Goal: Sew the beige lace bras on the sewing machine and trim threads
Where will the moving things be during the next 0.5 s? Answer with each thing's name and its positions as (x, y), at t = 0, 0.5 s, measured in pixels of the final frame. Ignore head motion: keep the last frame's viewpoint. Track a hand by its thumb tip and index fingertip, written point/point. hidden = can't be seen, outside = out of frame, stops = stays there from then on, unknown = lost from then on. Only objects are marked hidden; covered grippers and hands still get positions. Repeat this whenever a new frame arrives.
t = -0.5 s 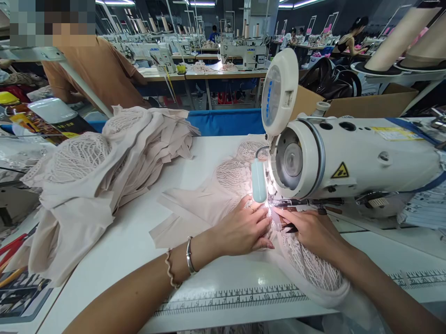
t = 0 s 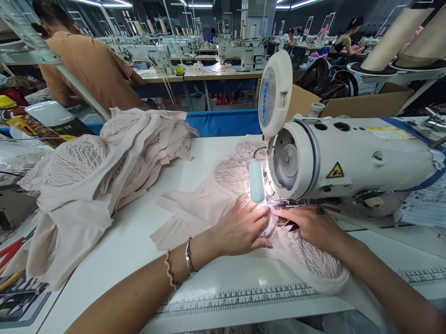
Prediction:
small black thread snips: (293, 225) (302, 229)
right hand: (297, 219)/(271, 212) (301, 227)/(292, 222)

